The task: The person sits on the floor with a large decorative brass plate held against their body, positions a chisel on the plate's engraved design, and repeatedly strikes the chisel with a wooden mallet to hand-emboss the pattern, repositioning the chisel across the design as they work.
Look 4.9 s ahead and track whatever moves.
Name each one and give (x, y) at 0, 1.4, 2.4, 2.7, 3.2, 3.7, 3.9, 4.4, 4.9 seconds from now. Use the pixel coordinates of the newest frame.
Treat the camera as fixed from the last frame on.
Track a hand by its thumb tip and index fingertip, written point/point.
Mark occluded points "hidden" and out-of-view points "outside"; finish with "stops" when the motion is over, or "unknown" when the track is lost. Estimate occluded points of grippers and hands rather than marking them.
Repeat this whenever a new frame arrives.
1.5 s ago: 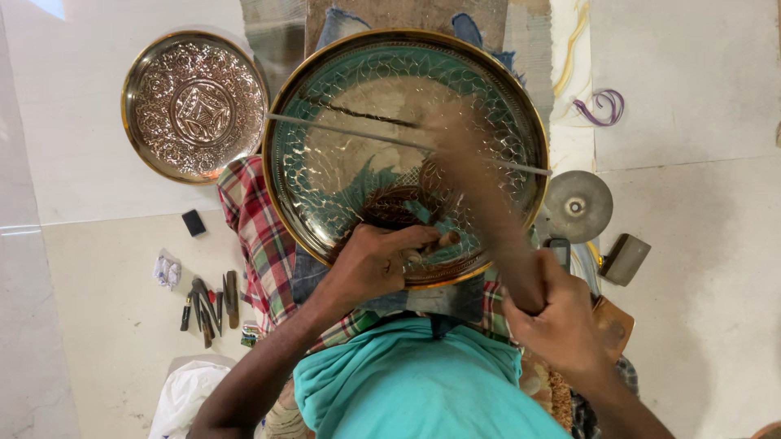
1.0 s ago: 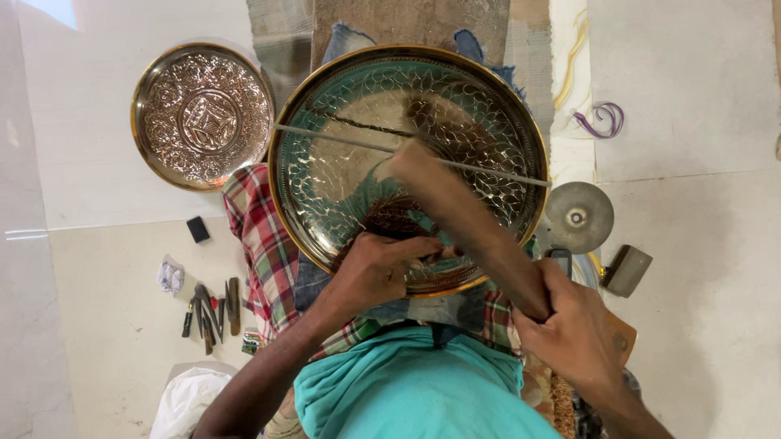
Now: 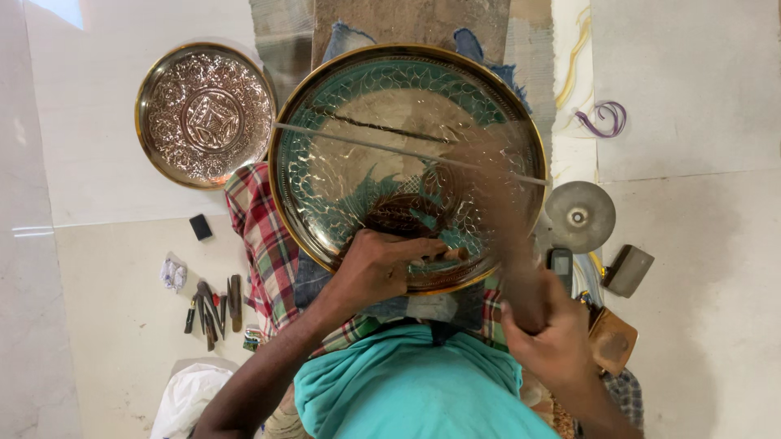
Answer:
wooden mallet: (504, 229) (432, 189) (423, 209) (438, 199) (443, 215) (467, 194) (456, 189) (421, 205) (436, 191)
small metal chisel: (450, 255) (430, 237) (421, 242) (431, 238) (426, 243) (441, 231) (432, 229) (418, 238) (428, 232)
left hand: (402, 266)/(441, 241) (398, 249)/(430, 228) (393, 249)/(429, 228) (394, 252)/(424, 226) (396, 247)/(426, 228) (399, 249)/(429, 223) (401, 239)/(432, 220) (390, 240)/(430, 220) (396, 248)/(426, 221)
right hand: (507, 312)/(524, 281) (491, 270)/(506, 233) (503, 280)/(509, 232) (507, 277)/(512, 227) (516, 291)/(527, 247) (487, 284)/(507, 254) (489, 279)/(505, 239) (494, 285)/(505, 238) (501, 288)/(510, 240)

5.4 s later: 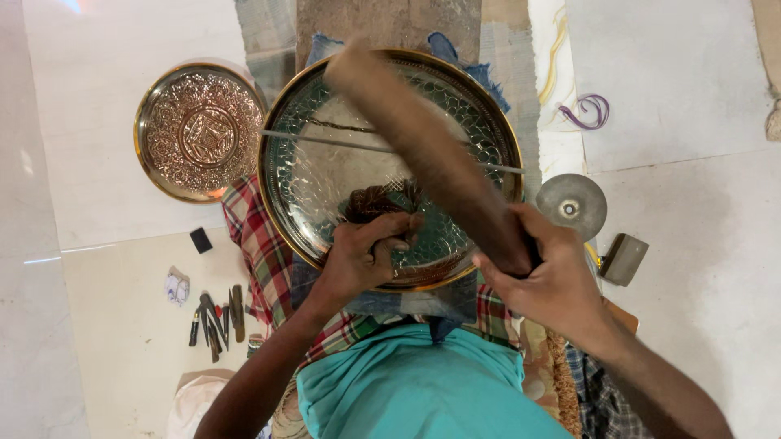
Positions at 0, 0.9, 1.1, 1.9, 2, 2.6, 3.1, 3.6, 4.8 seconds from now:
wooden mallet: (434, 161) (409, 166) (402, 212) (399, 210) (406, 179) (408, 203) (411, 165) (398, 206) (417, 131)
small metal chisel: (415, 223) (414, 224) (405, 241) (403, 241) (412, 229) (407, 237) (415, 227) (402, 240) (403, 227)
right hand: (480, 257)/(493, 213) (492, 256)/(495, 218) (494, 272)/(494, 223) (482, 276)/(490, 230) (486, 265)/(496, 228) (487, 278)/(492, 230) (488, 252)/(497, 212) (492, 278)/(490, 228) (463, 252)/(484, 214)

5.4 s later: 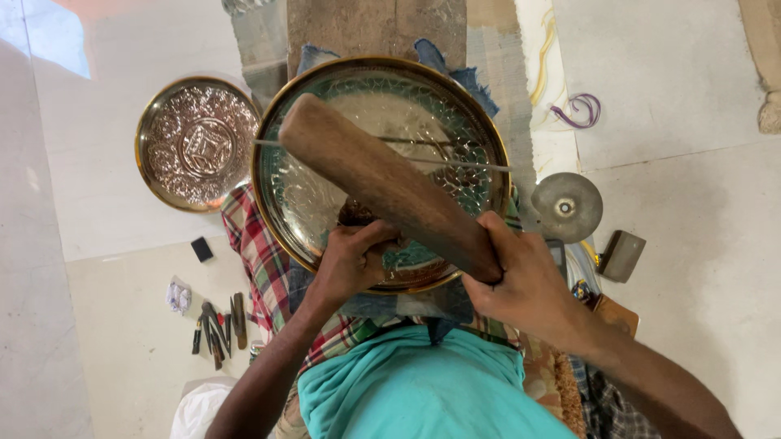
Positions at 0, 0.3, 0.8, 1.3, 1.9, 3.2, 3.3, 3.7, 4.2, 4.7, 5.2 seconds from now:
wooden mallet: (393, 187) (398, 211) (418, 219) (460, 219) (488, 230) (452, 167) (398, 212) (399, 195) (374, 205) (367, 188) (388, 175)
small metal chisel: (400, 240) (396, 243) (399, 243) (421, 238) (432, 242) (402, 225) (390, 237) (390, 228) (381, 235) (388, 230) (394, 224)
left hand: (371, 248)/(398, 229) (374, 249)/(403, 226) (375, 254)/(406, 225) (388, 259)/(415, 226) (392, 252)/(423, 232) (370, 240)/(398, 216) (369, 237)/(397, 215) (366, 229)/(388, 211) (369, 229)/(391, 213) (362, 232)/(386, 217) (369, 230)/(391, 210)
right hand: (473, 274)/(476, 234) (479, 281)/(482, 235) (484, 290)/(492, 252) (492, 293)/(505, 261) (499, 302)/(512, 265) (468, 275)/(478, 243) (483, 269)/(487, 233) (458, 269)/(466, 235) (476, 256)/(470, 214) (462, 257)/(463, 215) (476, 259)/(476, 219)

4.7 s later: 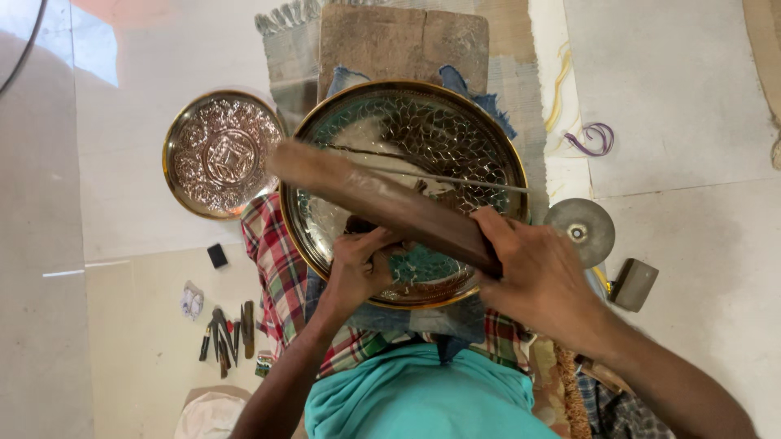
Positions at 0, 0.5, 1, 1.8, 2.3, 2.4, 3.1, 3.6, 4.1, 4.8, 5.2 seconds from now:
wooden mallet: (388, 205) (409, 193) (425, 211) (462, 226) (461, 239) (495, 233) (486, 242) (482, 250) (489, 251) (449, 229) (499, 223)
small metal chisel: (404, 246) (410, 241) (413, 241) (428, 241) (429, 244) (437, 247) (443, 251) (444, 253) (420, 242) stops
left hand: (378, 247)/(404, 234) (385, 246)/(408, 227) (394, 259)/(412, 226) (399, 262)/(421, 227) (400, 259)/(427, 232) (396, 257)/(429, 235) (398, 265)/(433, 239) (393, 261)/(437, 241) (380, 256)/(416, 232) stops
right hand: (478, 277)/(480, 235) (492, 280)/(493, 240) (494, 288)/(500, 240) (497, 305)/(511, 270) (493, 311)/(508, 283) (495, 312)/(512, 285) (488, 315)/(510, 298) (485, 320)/(507, 294) (468, 326)/(489, 313) (475, 309)/(498, 290) (470, 308)/(494, 288)

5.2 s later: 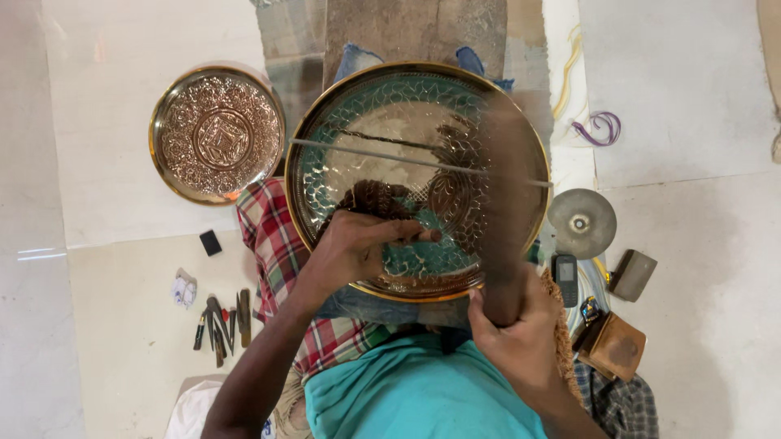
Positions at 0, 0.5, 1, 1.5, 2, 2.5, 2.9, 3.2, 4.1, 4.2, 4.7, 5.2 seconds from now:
wooden mallet: (505, 213) (454, 226) (441, 202) (434, 217) (462, 209) (511, 221) (468, 218) (474, 226) (454, 216) (447, 216) (450, 214) (456, 242)
small metal chisel: (428, 237) (421, 230) (420, 230) (411, 231) (429, 235) (433, 237) (435, 239) (437, 241) (443, 260) (446, 268) (449, 260) (447, 271)
left hand: (382, 246)/(418, 223) (379, 239)/(412, 217) (386, 250)/(415, 216) (382, 249)/(422, 219) (392, 261)/(423, 224) (382, 245)/(423, 223) (391, 251)/(426, 229) (380, 247)/(424, 227) (428, 278)/(441, 253) (431, 277)/(444, 257) (425, 278)/(448, 259) (424, 276)/(446, 258)
right hand: (473, 299)/(498, 279) (472, 300)/(493, 273) (482, 294)/(499, 255) (475, 297)/(495, 258) (475, 293)/(496, 270) (478, 291)/(500, 272) (477, 297)/(501, 275) (479, 303)/(497, 281) (494, 299)/(509, 255) (497, 296)/(507, 252) (540, 294)/(535, 254) (549, 298)/(545, 259)

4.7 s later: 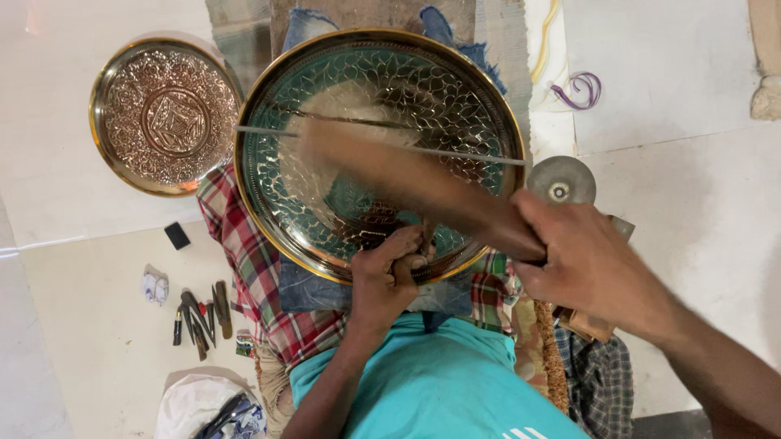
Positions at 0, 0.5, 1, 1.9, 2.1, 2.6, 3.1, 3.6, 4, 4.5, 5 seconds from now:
wooden mallet: (425, 190) (432, 219) (431, 217) (441, 214) (447, 212) (449, 221) (482, 188) (501, 185) (468, 200) (500, 196) (455, 231)
right hand: (519, 268)/(513, 227) (528, 271)/(523, 231) (517, 272)/(515, 225) (515, 278)/(521, 243) (515, 275)/(526, 239) (519, 285)/(520, 250) (508, 266)/(521, 234) (508, 267)/(523, 240) (501, 289)/(513, 247) (499, 286)/(510, 261) (497, 292)/(512, 263)

